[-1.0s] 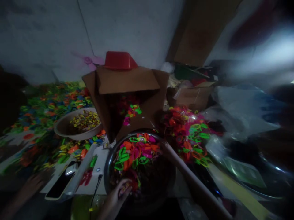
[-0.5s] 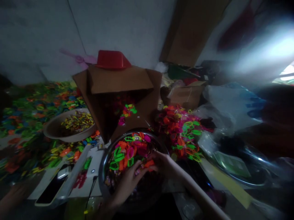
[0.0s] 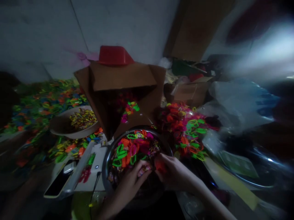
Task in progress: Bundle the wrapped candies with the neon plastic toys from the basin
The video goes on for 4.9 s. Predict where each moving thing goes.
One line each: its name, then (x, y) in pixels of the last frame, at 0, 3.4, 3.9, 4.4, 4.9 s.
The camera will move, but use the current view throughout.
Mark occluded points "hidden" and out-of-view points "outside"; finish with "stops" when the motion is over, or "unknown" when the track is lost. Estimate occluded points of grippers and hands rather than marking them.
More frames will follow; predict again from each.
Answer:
green plastic toy: hidden hidden (132, 165) (142, 168) (146, 168)
handful of wrapped candies: (144, 170) hidden hidden hidden (134, 176)

